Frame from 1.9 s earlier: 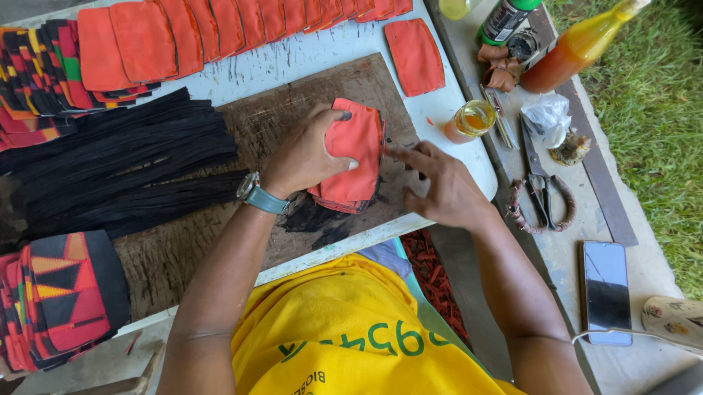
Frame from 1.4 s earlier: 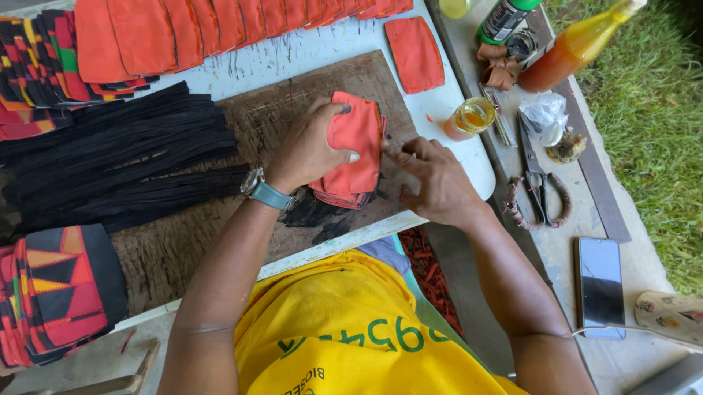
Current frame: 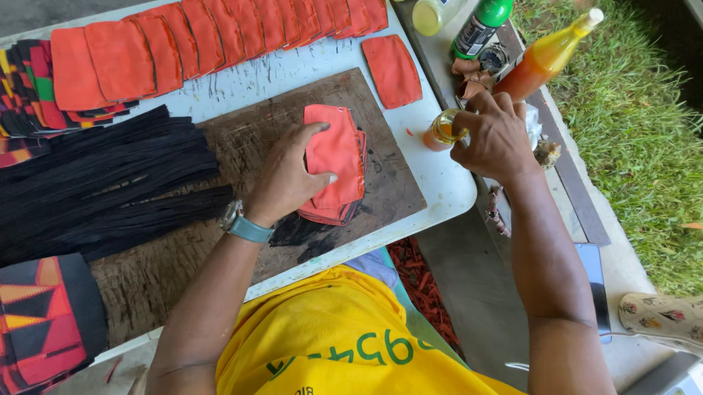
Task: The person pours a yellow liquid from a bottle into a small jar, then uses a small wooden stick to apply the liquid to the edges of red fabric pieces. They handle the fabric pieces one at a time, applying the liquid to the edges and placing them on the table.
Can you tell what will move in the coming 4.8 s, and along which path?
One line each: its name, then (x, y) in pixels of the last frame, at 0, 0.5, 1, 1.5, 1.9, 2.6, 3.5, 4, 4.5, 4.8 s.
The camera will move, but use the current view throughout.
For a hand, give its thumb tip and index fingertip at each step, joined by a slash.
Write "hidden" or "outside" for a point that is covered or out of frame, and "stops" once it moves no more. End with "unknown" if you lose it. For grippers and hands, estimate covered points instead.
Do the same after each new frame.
red fabric piece: (334, 156) (325, 152) (325, 150) (326, 170) (327, 169) (330, 163) (379, 63) (377, 69) stops
left hand: (331, 174)/(322, 128) (331, 172)/(311, 144) (331, 170)/(317, 137) (318, 181)/(326, 147) (319, 181)/(327, 146) (321, 175)/(323, 138) (376, 70)/(366, 36) (338, 114)/(314, 74) (328, 164)/(303, 118) (330, 165)/(316, 119)
right hand: (459, 144)/(458, 131) (379, 260)/(371, 177) (403, 233)/(384, 198) (381, 176)/(362, 138) (394, 179)/(370, 149) (382, 225)/(356, 205) (439, 191)/(438, 164) (450, 146)/(452, 116) (459, 168)/(462, 126) (460, 157)/(453, 122)

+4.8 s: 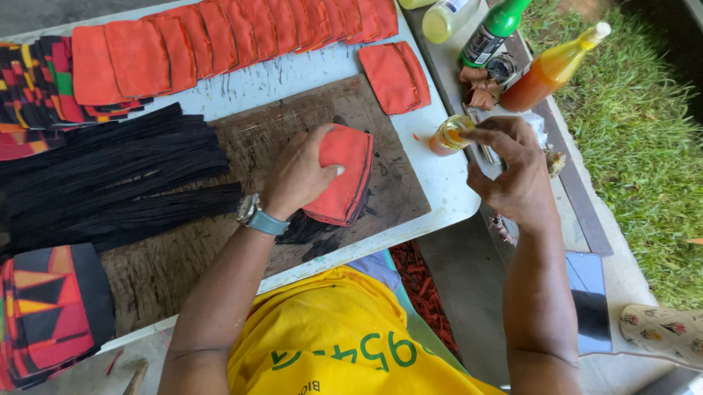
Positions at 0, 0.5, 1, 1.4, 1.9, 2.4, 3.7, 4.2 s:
red fabric piece: (338, 173) (343, 176) (346, 173) (347, 173) (346, 170) (346, 168) (351, 158) (352, 157)
left hand: (342, 170)/(330, 126) (344, 177)/(341, 141) stops
right hand: (470, 166)/(464, 131) (412, 157)/(385, 133) (404, 151)/(379, 138) (398, 180)/(374, 132) (401, 198)/(374, 158) (454, 172)/(446, 146) (400, 197)/(372, 152) (402, 211)/(379, 185)

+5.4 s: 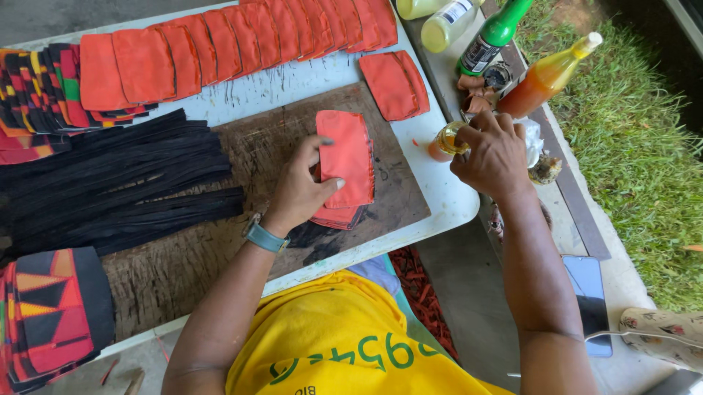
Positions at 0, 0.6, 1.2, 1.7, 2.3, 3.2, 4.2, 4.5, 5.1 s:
red fabric piece: (345, 158) (360, 198) (349, 194) (351, 185) (337, 196) (356, 194) (327, 148) (330, 146) (333, 141)
left hand: (339, 182)/(329, 144) (349, 202)/(355, 161) (341, 199)/(347, 156) (341, 189)/(342, 155) (332, 216)/(343, 190) (354, 211)/(362, 190) (352, 187)/(343, 168) (350, 176)/(348, 161) (353, 169)/(352, 154)
right hand: (460, 159)/(459, 145) (439, 204)/(417, 162) (418, 219)/(397, 171) (413, 234)/(397, 200) (441, 167)/(446, 141) (417, 210)/(394, 176) (456, 161)/(457, 149) (455, 159)/(458, 145) (392, 236)/(394, 171)

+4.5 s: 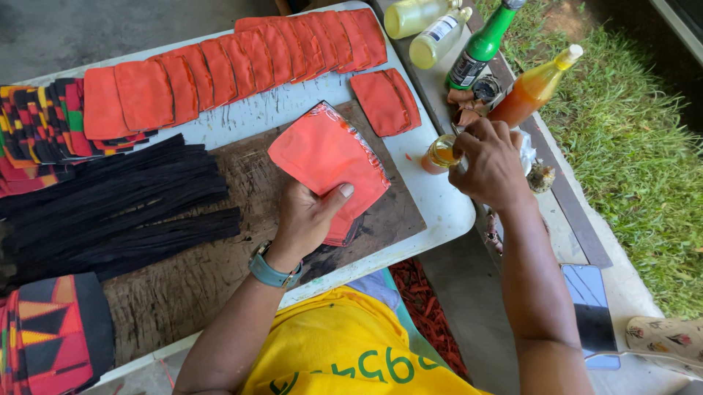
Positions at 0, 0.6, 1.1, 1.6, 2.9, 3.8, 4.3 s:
red fabric piece: (328, 160) (331, 155) (326, 145) (364, 100) (375, 108) stops
red fabric piece: (339, 229) (339, 229) (339, 229) (339, 229) (360, 197) (351, 195) (354, 231)
left hand: (349, 188)/(348, 173) (352, 181)/(351, 167) (339, 169)/(338, 157) (355, 98)/(350, 66) (351, 189)/(337, 149) (341, 183)/(346, 157) (358, 219)/(360, 191)
right hand: (455, 167)/(457, 153) (395, 245)/(393, 181) (414, 229)/(411, 195) (436, 227)/(440, 186) (456, 184)/(458, 159) (470, 191)/(469, 165) (424, 210)/(401, 186)

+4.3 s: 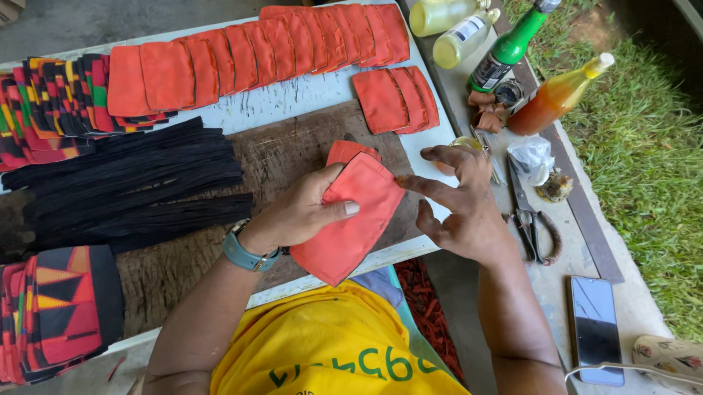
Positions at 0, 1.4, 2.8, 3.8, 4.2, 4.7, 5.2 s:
red fabric piece: (349, 218) (349, 189) (374, 179) (356, 158) (347, 150) (347, 147) (355, 215)
left hand: (358, 209)/(362, 181) (348, 173)/(348, 141) (380, 201)/(384, 174) (371, 182)/(372, 165) (365, 173)/(366, 166) (368, 171)/(368, 161) (358, 221)/(368, 174)
right hand: (426, 205)/(404, 178) (438, 218)/(429, 193) (436, 228)/(415, 168) (424, 239)/(418, 183) (426, 240)/(423, 204) (411, 237)/(415, 200) (445, 212)/(430, 184)

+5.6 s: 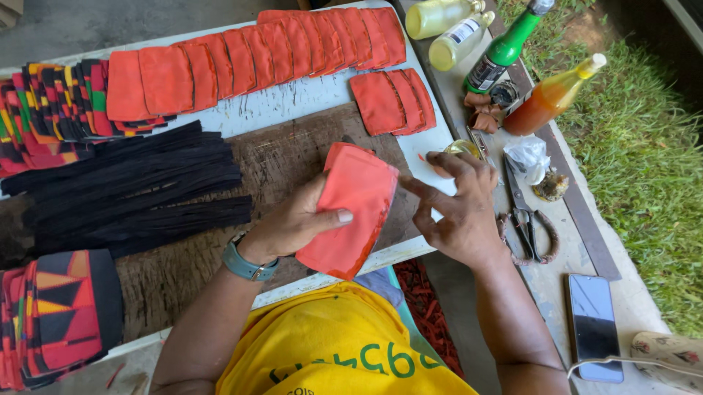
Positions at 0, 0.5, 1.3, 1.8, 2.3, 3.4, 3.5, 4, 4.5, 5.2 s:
red fabric piece: (349, 213) (351, 101) (366, 104) stops
red fabric piece: (366, 174) (366, 174) (366, 174) (395, 189) (383, 179) (369, 215) (368, 213) (370, 209) (374, 204) (369, 187)
left hand: (345, 217)/(355, 176) (353, 91)/(346, 57) (365, 104)/(353, 69) (377, 185)/(369, 138) (349, 163)/(354, 137) (367, 205)/(379, 180) (367, 202)/(379, 177) (364, 197)/(374, 166) (364, 191)/(369, 159) (350, 182)/(347, 145)
right hand: (431, 205)/(407, 184) (444, 214)/(455, 179) (475, 183)/(492, 154) (474, 185)/(484, 162) (484, 183)/(491, 154) (434, 203)/(413, 176) (434, 208)/(408, 185) (428, 224)/(408, 186) (430, 228)/(404, 197) (464, 193)/(466, 170)

